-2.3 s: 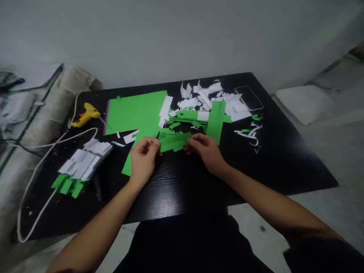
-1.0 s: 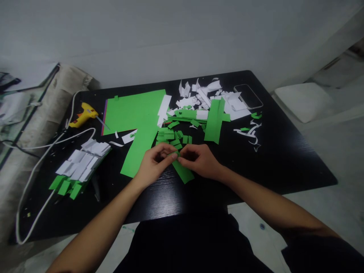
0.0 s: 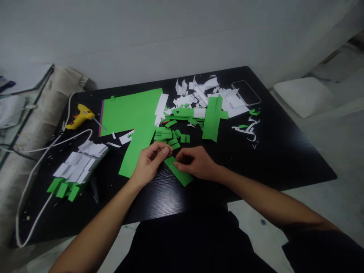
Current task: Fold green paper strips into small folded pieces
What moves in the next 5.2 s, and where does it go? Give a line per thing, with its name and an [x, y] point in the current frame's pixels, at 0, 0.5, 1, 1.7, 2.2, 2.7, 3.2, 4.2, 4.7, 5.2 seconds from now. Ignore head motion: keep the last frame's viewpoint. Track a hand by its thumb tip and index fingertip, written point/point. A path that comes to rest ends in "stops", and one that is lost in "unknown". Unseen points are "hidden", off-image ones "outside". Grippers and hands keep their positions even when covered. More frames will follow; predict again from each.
creased green paper strip: [179, 170] [179, 168] [179, 166] [178, 164] [178, 168] [179, 165] [178, 159] [175, 158] [177, 156] [176, 153]
left hand: [171, 149]/[172, 152] [162, 145]/[157, 136] [162, 147]/[158, 137] [173, 149]/[170, 154] [175, 152]/[173, 155] [173, 151]/[171, 154] [170, 148]/[170, 142] [170, 152]/[172, 149] stops
right hand: [174, 165]/[179, 166] [174, 161]/[179, 161] [174, 158]/[179, 159] [173, 153]/[177, 154] [174, 153]/[177, 155] [176, 151]/[179, 154] [178, 148]/[177, 146] [179, 150]/[175, 146] [178, 154]/[175, 143] [178, 155]/[175, 141]

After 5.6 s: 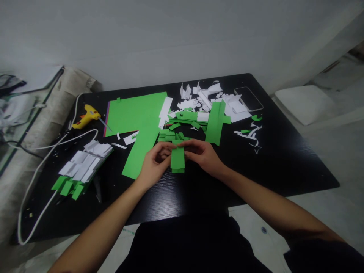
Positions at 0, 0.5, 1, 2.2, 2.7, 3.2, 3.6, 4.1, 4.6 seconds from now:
creased green paper strip: [177, 156] [179, 156] [178, 152] [179, 151] [180, 154] [181, 156] [181, 158] [172, 150] [172, 150]
left hand: [177, 156]/[175, 148] [175, 153]/[175, 150] [177, 152]/[169, 145] [176, 156]/[176, 150] [176, 155]/[177, 153] [173, 152]/[170, 153] [172, 150]/[171, 154] [159, 141]/[160, 145] [159, 141]/[159, 144]
right hand: [181, 154]/[178, 146] [180, 153]/[178, 142] [179, 153]/[183, 147] [179, 156]/[180, 148] [180, 155]/[180, 152] [180, 153]/[179, 150] [178, 156]/[178, 153] stops

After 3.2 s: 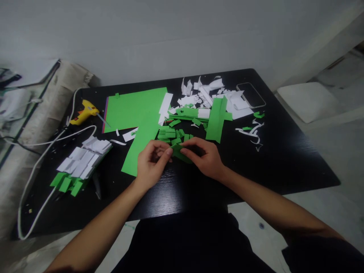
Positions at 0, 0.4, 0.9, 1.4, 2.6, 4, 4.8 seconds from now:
creased green paper strip: [181, 153] [181, 155] [172, 147] [172, 147] [173, 142] [184, 163] [184, 163]
left hand: [173, 149]/[170, 150] [172, 147]/[170, 150] [159, 137]/[159, 142] [158, 138]/[158, 141] [159, 136]/[160, 142] [178, 150]/[173, 155] [175, 150]/[172, 154]
right hand: [180, 150]/[179, 147] [178, 153]/[178, 150] [178, 149]/[181, 151] [180, 148]/[179, 151] [183, 144]/[182, 149] [177, 154]/[182, 157] [176, 155]/[181, 156]

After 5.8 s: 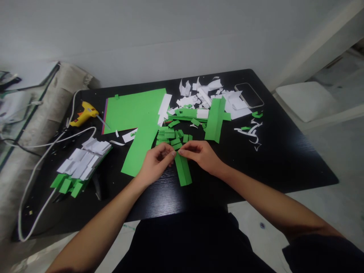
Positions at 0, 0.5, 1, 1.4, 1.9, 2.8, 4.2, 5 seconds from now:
creased green paper strip: [183, 168] [180, 169] [178, 160] [176, 153] [176, 146] [177, 143] [181, 151] [173, 145]
left hand: [177, 152]/[175, 155] [177, 152]/[174, 155] [177, 151]/[176, 143] [179, 157]/[175, 141] [173, 152]/[171, 140] [171, 143]/[164, 144] [171, 145]/[170, 149] [158, 139]/[159, 142]
right hand: [176, 153]/[179, 153] [177, 153]/[179, 154] [180, 147]/[182, 142] [184, 147]/[180, 137] [187, 141]/[186, 134] [181, 144]/[183, 139] [179, 148]/[181, 147] [185, 139]/[187, 142]

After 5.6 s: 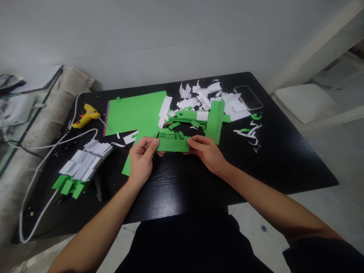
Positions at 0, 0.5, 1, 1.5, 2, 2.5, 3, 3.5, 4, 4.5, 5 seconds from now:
creased green paper strip: [173, 145] [172, 142] [175, 144] [176, 144] [176, 147] [177, 153] [186, 165] [189, 170] [179, 167] [177, 160] [173, 154]
left hand: [158, 140]/[159, 143] [156, 139]/[157, 142] [172, 149]/[168, 137] [169, 148]/[168, 141] [170, 150]/[169, 147] [177, 167]/[180, 153] [177, 158]/[183, 150] [178, 168]/[188, 166] [172, 158]/[181, 159] [174, 156]/[176, 153] [169, 150]/[171, 149]
right hand: [186, 140]/[187, 143] [182, 144]/[185, 151] [184, 146]/[185, 137] [182, 146]/[185, 139] [183, 149]/[183, 140] [185, 147]/[185, 139] [181, 151]/[178, 148] [179, 157]/[179, 153] [181, 154]/[177, 148] [181, 155]/[178, 143] [179, 154]/[181, 152]

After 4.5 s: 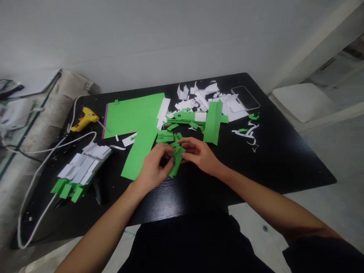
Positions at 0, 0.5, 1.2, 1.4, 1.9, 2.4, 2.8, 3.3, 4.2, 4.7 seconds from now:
creased green paper strip: [176, 162] [172, 155] [166, 146] [167, 145] [165, 145] [164, 143] [175, 143] [176, 172] [184, 162] [175, 156]
left hand: [173, 158]/[175, 154] [168, 152]/[170, 151] [169, 154]/[171, 152] [172, 159]/[173, 153] [174, 156]/[173, 158] [175, 159]/[175, 156] [178, 165]/[183, 164] [177, 169]/[174, 166] [176, 161]/[175, 162] [176, 163]/[176, 157]
right hand: [179, 157]/[177, 144] [177, 155]/[179, 153] [176, 162]/[174, 150] [176, 163]/[173, 152] [176, 160]/[175, 153] [176, 158]/[177, 154] [176, 157]/[178, 139] [181, 170]/[174, 162] [177, 159]/[180, 158] [177, 160]/[179, 157]

